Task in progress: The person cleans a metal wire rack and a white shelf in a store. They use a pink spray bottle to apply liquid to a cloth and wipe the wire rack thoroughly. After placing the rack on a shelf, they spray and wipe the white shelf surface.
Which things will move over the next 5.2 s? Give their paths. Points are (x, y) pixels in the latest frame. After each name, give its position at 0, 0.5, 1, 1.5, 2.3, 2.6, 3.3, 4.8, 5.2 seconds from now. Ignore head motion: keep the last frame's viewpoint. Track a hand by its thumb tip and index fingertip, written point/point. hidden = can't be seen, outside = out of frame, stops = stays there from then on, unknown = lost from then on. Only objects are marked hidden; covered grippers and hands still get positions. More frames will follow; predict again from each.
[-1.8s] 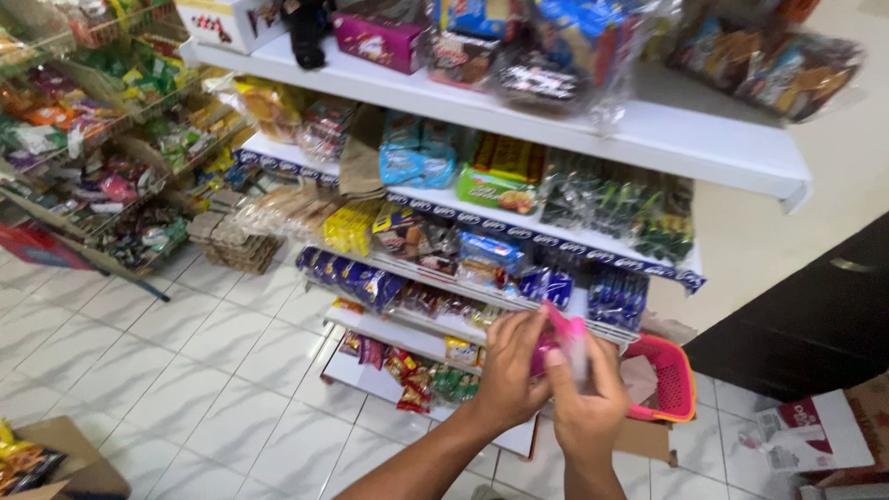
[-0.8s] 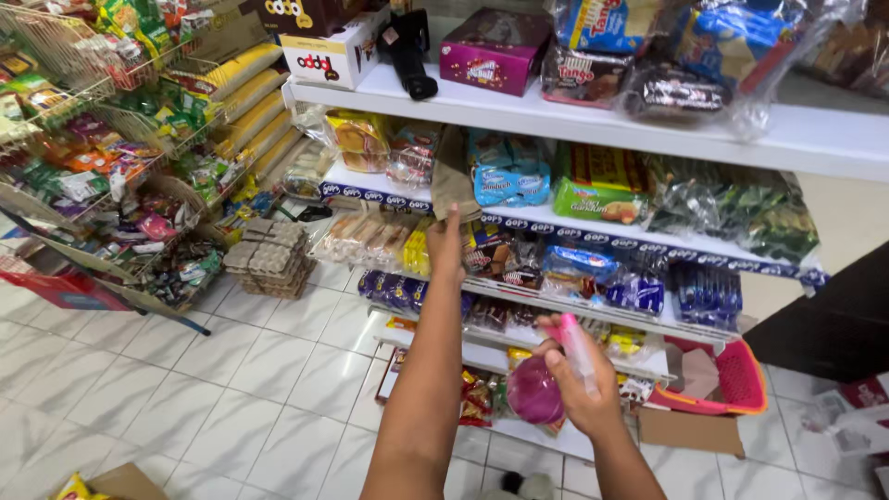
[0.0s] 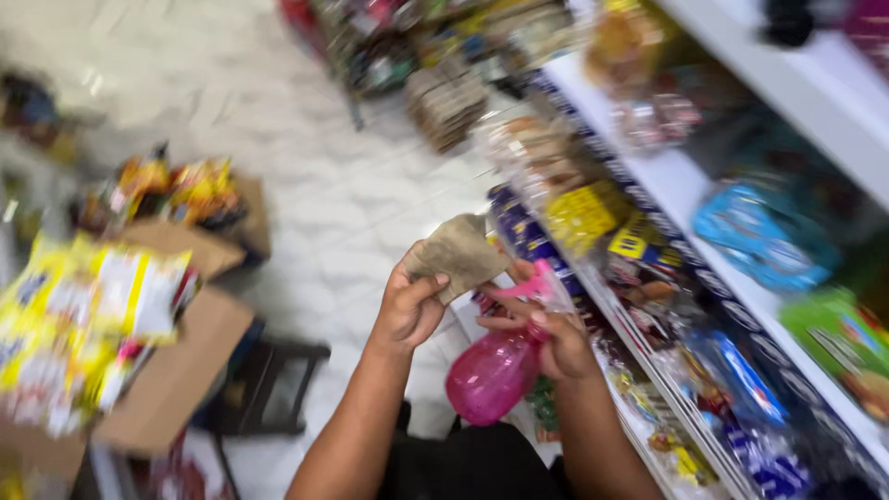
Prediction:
pink spray bottle: (506, 358) (499, 416) (419, 386) (376, 348) (358, 239) (371, 248) (367, 288) (452, 304) (471, 218)
beige cleaning cloth: (457, 256) (410, 370) (328, 373) (262, 365) (300, 274) (299, 282) (301, 316) (305, 277) (365, 129)
left hand: (441, 276)/(444, 242) (388, 440)/(401, 373) (350, 378)/(347, 356) (301, 381)/(299, 348) (327, 279)/(293, 268) (315, 287)/(299, 275) (288, 348)/(301, 299) (270, 302)/(287, 261) (370, 165)/(390, 135)
right hand: (539, 314)/(516, 263) (509, 403)/(470, 370) (415, 375)/(381, 353) (364, 347)/(335, 336) (343, 242)/(317, 241) (342, 260)/(329, 265) (329, 309)/(326, 307) (408, 313)/(402, 307) (432, 213)/(425, 200)

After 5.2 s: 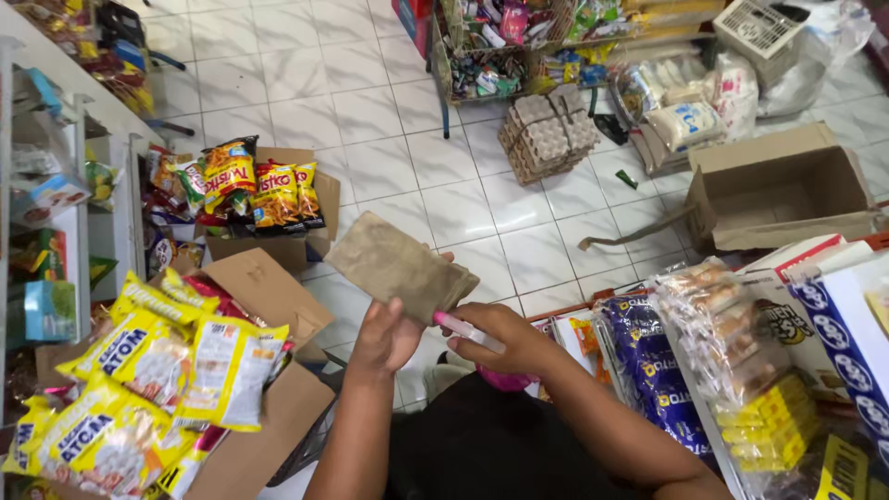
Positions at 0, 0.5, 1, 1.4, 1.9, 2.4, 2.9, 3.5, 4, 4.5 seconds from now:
pink spray bottle: (497, 364) (469, 276) (435, 176) (412, 101) (399, 45) (417, 174) (459, 390) (401, 427) outside outside
beige cleaning cloth: (401, 268) (383, 169) (337, 85) (293, 76) (299, 97) (328, 304) outside outside outside outside
left hand: (396, 302)/(423, 253) (379, 166)/(395, 147) (333, 84)/(354, 69) (295, 67)/(299, 54) (298, 96)/(292, 90) (329, 302)/(303, 305) outside outside outside outside
right hand: (453, 348)/(446, 327) (436, 254)/(434, 243) (417, 154)/(415, 151) (383, 90)/(380, 95) (378, 60)/(363, 64) (404, 206)/(392, 215) (453, 428)/(435, 448) (403, 472)/(397, 481) outside outside

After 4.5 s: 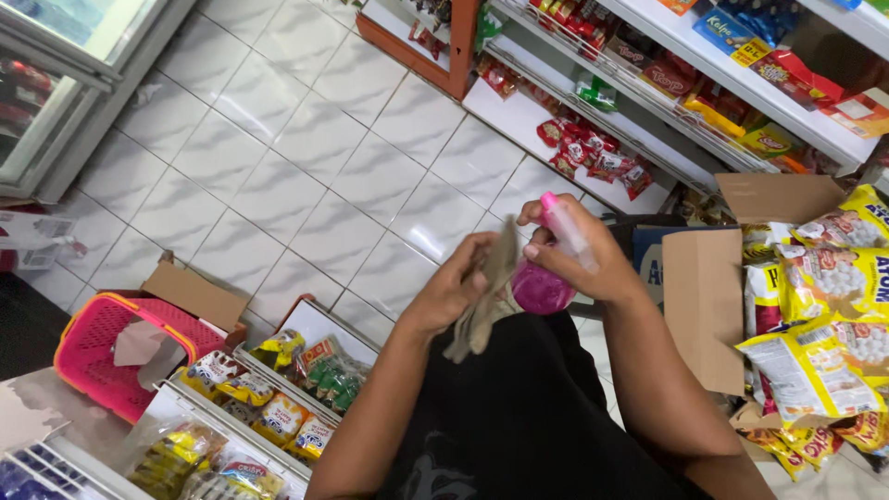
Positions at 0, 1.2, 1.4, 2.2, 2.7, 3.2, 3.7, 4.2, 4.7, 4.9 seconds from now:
pink spray bottle: (547, 274) (620, 123) (630, 105) outside (549, 47) (512, 30) outside outside outside outside
beige cleaning cloth: (486, 292) (595, 91) (600, 82) outside outside (532, 45) outside outside outside outside
left hand: (488, 276)/(501, 247) (613, 95)/(615, 41) (610, 69)/(631, 38) outside outside outside/(571, 16) outside outside outside outside
right hand: (533, 252)/(534, 217) (623, 90)/(635, 73) (631, 68)/(651, 53) outside outside (523, 7)/outside outside outside outside outside

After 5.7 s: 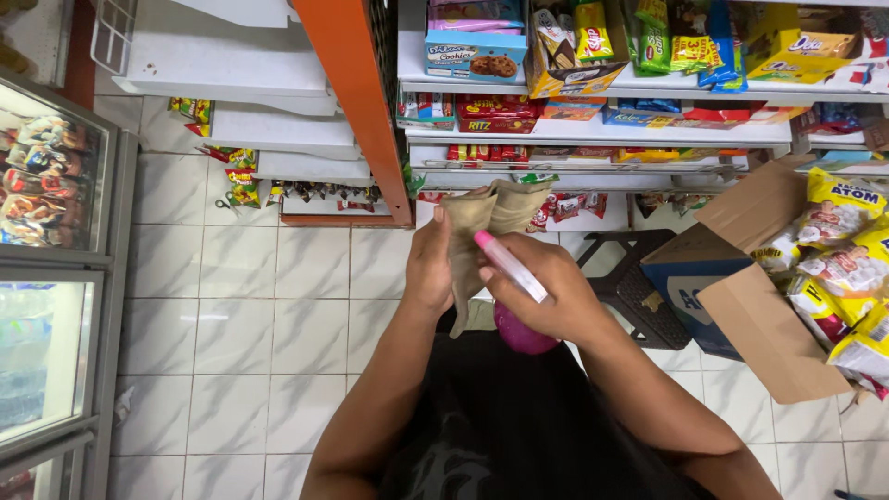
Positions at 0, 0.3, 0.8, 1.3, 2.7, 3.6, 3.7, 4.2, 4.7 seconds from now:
pink spray bottle: (524, 308) (536, 300) (557, 294) (538, 296) (561, 274) (588, 290) (584, 293) (566, 318) (490, 261)
beige cleaning cloth: (479, 233) (466, 244) (471, 247) (521, 208) (493, 232) (507, 248) (505, 247) (507, 287) (408, 294)
left hand: (437, 210)/(479, 195) (416, 216)/(458, 207) (398, 208)/(444, 189) (485, 237)/(450, 191) (473, 220)/(480, 197) (488, 238)/(503, 210) (496, 240)/(504, 214) (518, 253)/(515, 242) (374, 273)/(374, 266)
right hand: (484, 277)/(485, 250) (504, 262)/(506, 253) (548, 269)/(534, 221) (516, 286)/(515, 244) (555, 251)/(558, 216) (564, 249)/(565, 238) (561, 265)/(562, 242) (551, 300)/(547, 277) (479, 259)/(474, 227)

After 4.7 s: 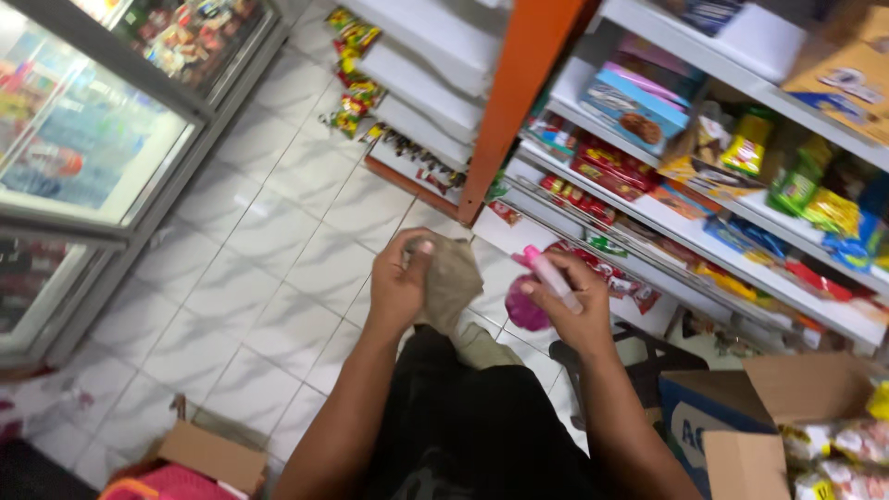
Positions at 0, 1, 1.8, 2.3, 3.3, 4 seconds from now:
pink spray bottle: (535, 294) (424, 18) (468, 52) stops
beige cleaning cloth: (447, 279) (341, 113) (418, 136) (563, 358) (766, 482) (743, 355)
left hand: (430, 244)/(433, 239) (327, 53)/(329, 47) (405, 115)/(427, 93) (541, 334)/(568, 316) (771, 482)/(788, 467) (741, 349)/(747, 341)
right hand: (525, 287)/(537, 257) (413, 93)/(402, 51) (442, 149)/(452, 139) (592, 387)/(602, 378) (762, 499)/(768, 483) (775, 381)/(778, 356)

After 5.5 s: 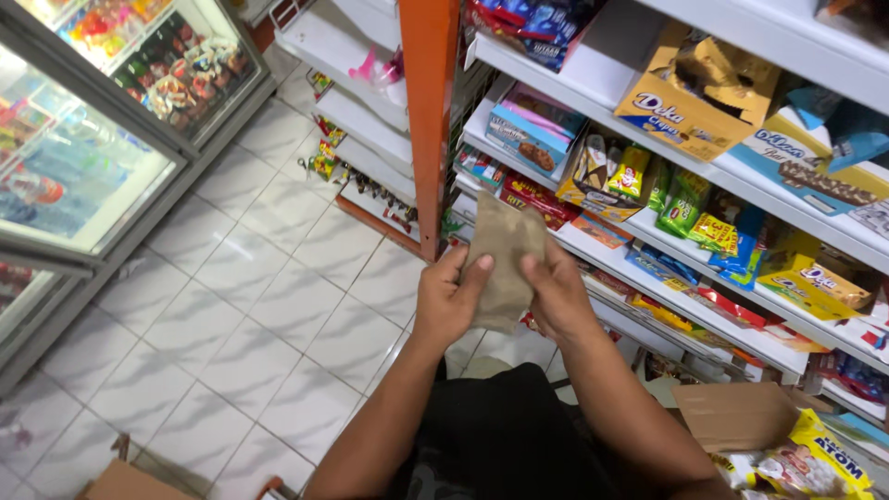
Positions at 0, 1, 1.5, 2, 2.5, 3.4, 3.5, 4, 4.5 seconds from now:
beige cleaning cloth: (504, 260) outside outside outside (694, 275) (503, 209) (515, 200) (586, 220) (711, 198)
metal wire rack: hidden hidden hidden hidden (648, 209) (498, 178) (511, 184) (583, 201) (648, 239)
right hand: (530, 256)/(516, 227) outside outside outside (750, 282)/(721, 250) (478, 250)/(521, 185) (478, 234)/(507, 182) (572, 260)/(580, 224) (696, 240)/(720, 179)

